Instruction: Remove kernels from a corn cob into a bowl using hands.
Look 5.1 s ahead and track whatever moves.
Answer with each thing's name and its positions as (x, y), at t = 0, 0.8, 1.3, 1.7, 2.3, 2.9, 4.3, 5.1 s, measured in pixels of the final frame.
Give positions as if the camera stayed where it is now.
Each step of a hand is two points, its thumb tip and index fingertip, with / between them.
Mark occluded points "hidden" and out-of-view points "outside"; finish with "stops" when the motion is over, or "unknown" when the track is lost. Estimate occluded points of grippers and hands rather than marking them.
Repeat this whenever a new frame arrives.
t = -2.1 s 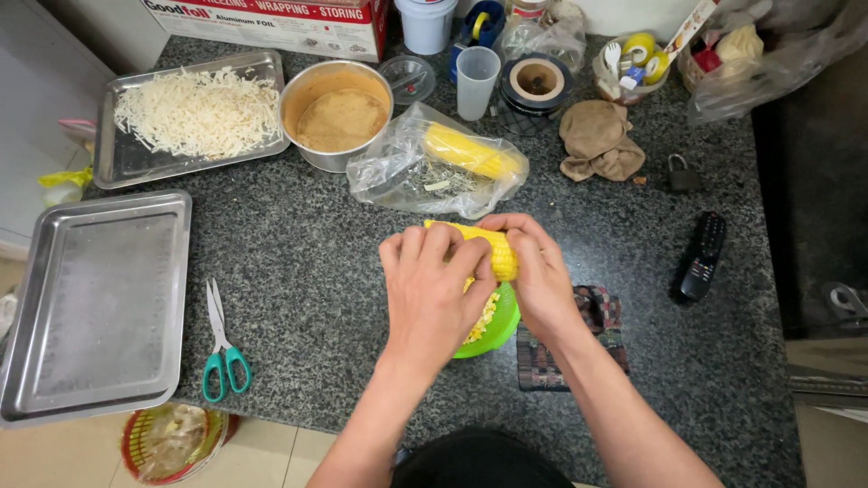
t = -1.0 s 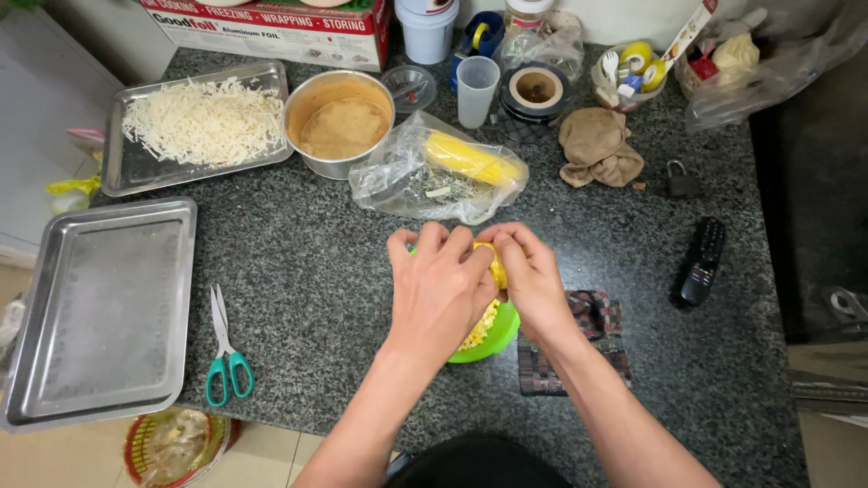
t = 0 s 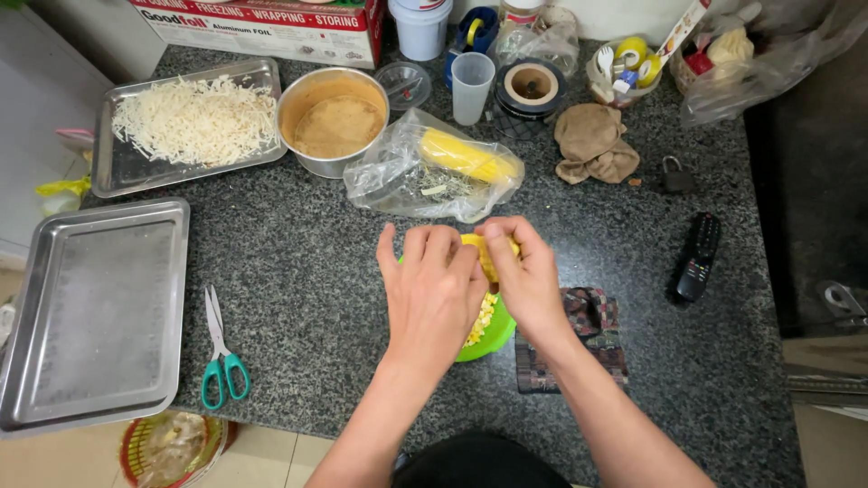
partly shelled corn cob: (477, 252) (492, 229) (473, 245) (469, 250) (473, 253) (487, 244) (488, 277) (487, 280)
left hand: (474, 259)/(470, 262) (478, 276)/(473, 280) (491, 256)/(491, 256) (485, 255)/(487, 257) (480, 264)/(485, 256) (437, 265)/(449, 277) (478, 286)/(469, 287) (470, 286)/(463, 281)
right hand: (494, 229)/(479, 232) (532, 211)/(507, 205) (508, 219)/(486, 220) (496, 224)/(476, 228) (504, 217)/(477, 231) (521, 217)/(493, 219) (486, 236)/(491, 259) (498, 226)/(503, 266)

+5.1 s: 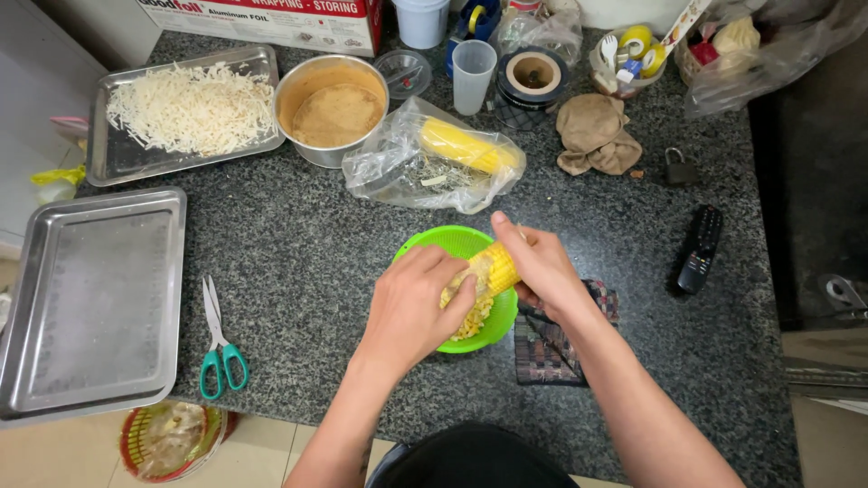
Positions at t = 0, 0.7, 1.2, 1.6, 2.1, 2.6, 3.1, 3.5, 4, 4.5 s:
left hand: (470, 280)/(463, 274) (462, 272)/(458, 272) (490, 280)/(485, 261) (493, 287)/(486, 267) (492, 279)/(492, 276) (451, 280)/(461, 276) (452, 279)/(457, 275) (494, 283)/(487, 266) (489, 286)/(482, 267) (491, 282)/(494, 273)
right hand: (498, 219)/(502, 259) (495, 222)/(488, 252) (517, 205)/(509, 241) (506, 209)/(500, 244) (514, 203)/(500, 248) (524, 211)/(520, 251) (525, 212)/(518, 252) (511, 213)/(501, 248) (502, 214)/(491, 247) (514, 207)/(502, 251)

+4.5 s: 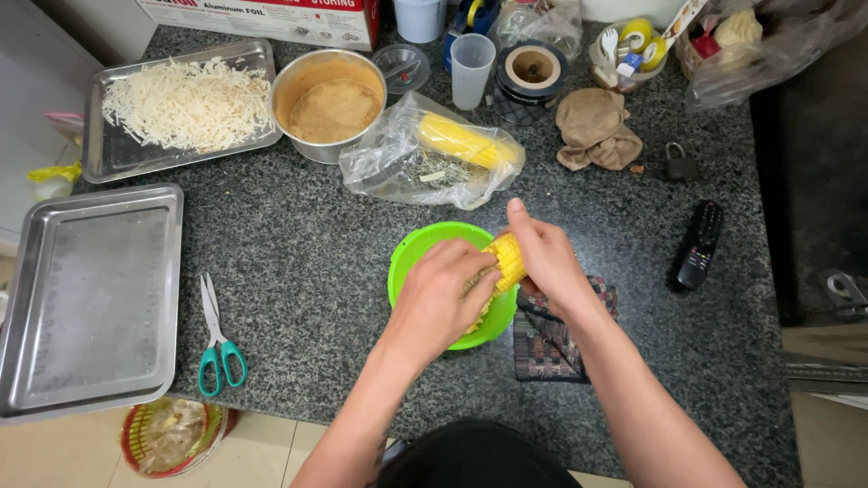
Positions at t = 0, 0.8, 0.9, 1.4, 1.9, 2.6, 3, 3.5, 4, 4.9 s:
partly shelled corn cob: (496, 266) (489, 250) (486, 255) (486, 257) (486, 260) (488, 260) (485, 245) (483, 258) stops
left hand: (491, 279)/(494, 269) (481, 274)/(477, 259) (491, 272)/(480, 249) (488, 281)/(477, 258) (489, 284)/(484, 258) (483, 271)/(474, 279) (477, 274)/(471, 272) (485, 267)/(476, 256) (481, 267)/(482, 259) (486, 280)/(474, 256)
right hand: (514, 203)/(502, 247) (526, 197)/(505, 229) (519, 201)/(497, 234) (504, 208)/(485, 236) (516, 202)/(493, 237) (519, 201)/(487, 239) (529, 198)/(501, 214) (505, 211)/(477, 230) (516, 202)/(485, 227) (510, 204)/(478, 234)

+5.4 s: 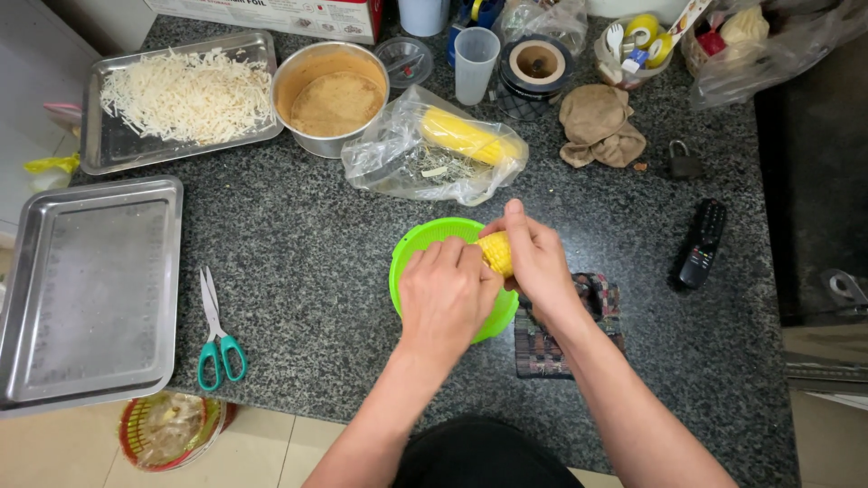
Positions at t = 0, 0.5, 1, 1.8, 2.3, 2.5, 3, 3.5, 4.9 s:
partly shelled corn cob: (488, 255) (489, 256) (489, 262) (491, 259) (492, 258) (491, 257) (487, 256) (481, 254) (500, 229)
left hand: (479, 270)/(472, 267) (475, 270)/(473, 269) (494, 276)/(485, 266) (478, 266)/(475, 269) (470, 282)/(465, 291) (471, 279)/(466, 284) (494, 261)/(487, 254) (490, 262)/(486, 261) (454, 275)/(461, 276)
right hand: (512, 204)/(483, 235) (530, 194)/(496, 229) (517, 201)/(490, 235) (512, 200)/(488, 236) (539, 196)/(505, 238) (527, 198)/(503, 227) (523, 205)/(483, 227) (509, 216)/(487, 225) (541, 212)/(515, 212)

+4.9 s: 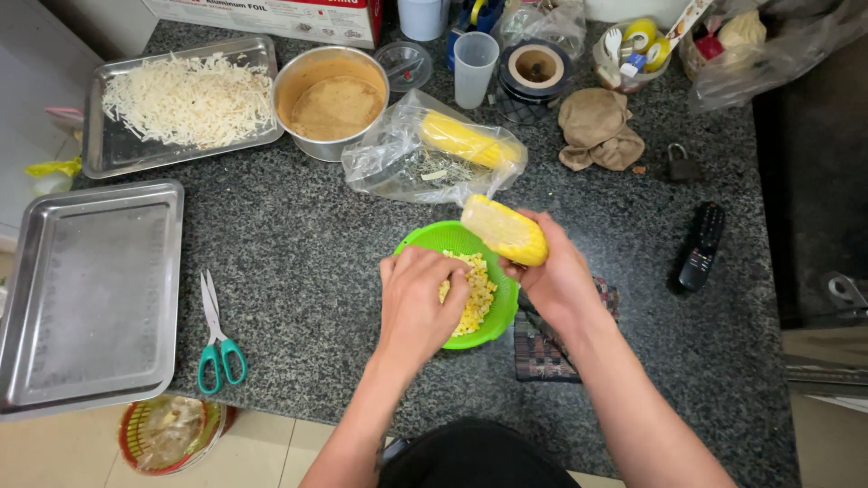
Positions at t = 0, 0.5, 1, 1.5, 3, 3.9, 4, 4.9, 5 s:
partly shelled corn cob: (505, 230) (501, 232) (503, 238) (487, 249) (478, 251) stops
left hand: (459, 275)/(466, 276) (425, 288)/(434, 275) (430, 263)/(437, 255) (472, 258)/(481, 252) (484, 260)/(482, 260) (477, 268)/(472, 251) (476, 267)/(471, 250) (477, 263)/(476, 244) (466, 259)/(471, 250)
right hand: (546, 214)/(519, 213) (538, 213)/(509, 231) (542, 213)/(522, 226) (509, 245)/(496, 227) (503, 229)/(484, 225) (488, 228)/(471, 225) (487, 228)/(469, 225) (492, 216)/(470, 227) (502, 212)/(475, 228)

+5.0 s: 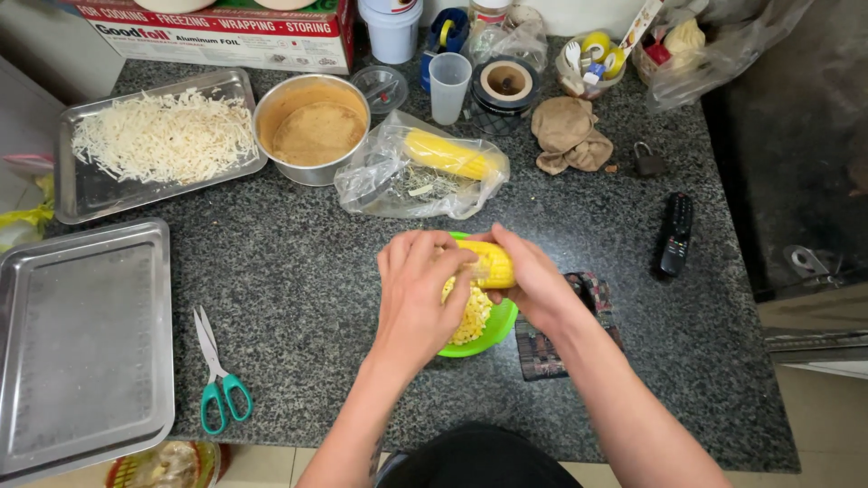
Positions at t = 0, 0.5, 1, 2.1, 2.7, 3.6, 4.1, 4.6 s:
left hand: (469, 274)/(473, 264) (482, 274)/(479, 274) (476, 275)/(470, 271) (473, 283)/(470, 284) (471, 286)/(471, 286) (473, 273)/(466, 276) (475, 272)/(475, 270) (469, 266)/(465, 274)
right hand: (496, 223)/(470, 241) (488, 227)/(467, 245) (477, 233)/(461, 246) (471, 235)/(464, 253) (487, 230)/(474, 244) (483, 239)/(458, 240) stops

